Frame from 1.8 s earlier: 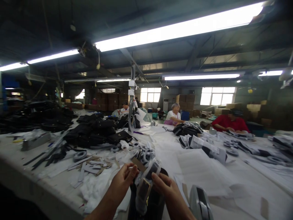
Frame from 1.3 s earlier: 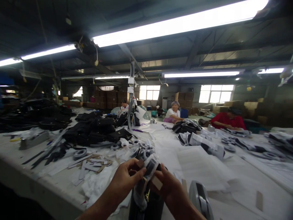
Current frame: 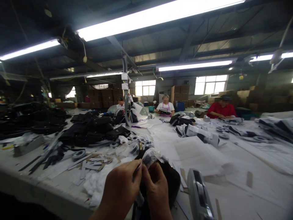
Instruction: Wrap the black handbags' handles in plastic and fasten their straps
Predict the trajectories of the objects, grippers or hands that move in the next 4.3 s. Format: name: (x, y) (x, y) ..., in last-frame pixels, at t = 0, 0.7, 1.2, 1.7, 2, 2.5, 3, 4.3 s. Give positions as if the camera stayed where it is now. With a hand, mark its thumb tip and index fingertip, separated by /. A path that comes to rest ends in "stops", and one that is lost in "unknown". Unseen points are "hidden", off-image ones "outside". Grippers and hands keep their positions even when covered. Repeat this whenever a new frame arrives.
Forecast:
black handbag with plastic-wrapped handle: (158, 186) (158, 188) (160, 189) (156, 186) (154, 189) (151, 188) (146, 192) (153, 189)
brown and white cardboard strip: (139, 167) (147, 162) (147, 166) (145, 169) (144, 170) (144, 169) (143, 170) (144, 174)
piece of clear tape: hidden hidden hidden hidden (205, 207) (170, 200) (145, 176) hidden
left hand: (140, 167)/(143, 163) (146, 172)/(146, 158) (149, 163)/(145, 158) (145, 164)/(143, 159) (143, 166)/(142, 160) (145, 168)/(144, 162) (144, 172)/(144, 166) (145, 176)/(145, 168)
right hand: (143, 165)/(143, 167) (149, 167)/(145, 165) (174, 174)/(172, 175) (214, 198)/(205, 201) (212, 212)/(208, 214) (172, 200)/(170, 207) (144, 173)/(144, 180) (148, 182)/(144, 171)

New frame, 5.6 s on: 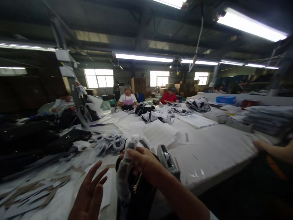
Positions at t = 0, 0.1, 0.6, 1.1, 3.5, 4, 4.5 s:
black handbag with plastic-wrapped handle: (135, 183) (135, 182) (138, 161) (136, 168) (128, 168) stops
brown and white cardboard strip: hidden hidden hidden hidden hidden (70, 146) (68, 134)
right hand: (127, 151)/(122, 158) (129, 139)/(124, 149) (126, 110)/(129, 127) (121, 117)/(128, 131) unknown

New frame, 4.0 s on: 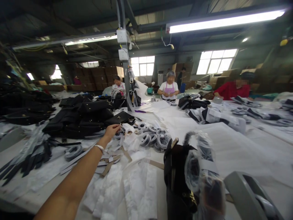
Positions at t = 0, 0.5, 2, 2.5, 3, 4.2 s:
black handbag with plastic-wrapped handle: (190, 183) (190, 183) (190, 183) (190, 183) (189, 199) (190, 199)
brown and white cardboard strip: (122, 128) (124, 120) outside outside (217, 213) outside
left hand: (122, 126)/(122, 125) (125, 113)/(125, 113) unknown

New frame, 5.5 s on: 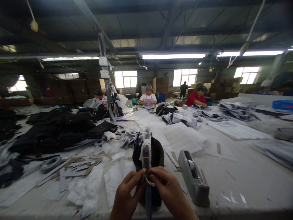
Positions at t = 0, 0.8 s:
brown and white cardboard strip: (148, 180) (149, 173)
left hand: (145, 182)/(146, 170) (150, 211)/(146, 215)
right hand: (151, 175)/(146, 174) (146, 167)/(146, 168)

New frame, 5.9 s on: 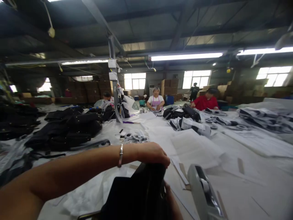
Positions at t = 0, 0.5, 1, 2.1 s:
black handbag with gold hardware: (140, 196) (161, 197) (139, 192) (156, 195)
left hand: (162, 165)/(166, 171) (176, 171)/(172, 164) (154, 164)/(149, 153) (167, 207)/(171, 194)

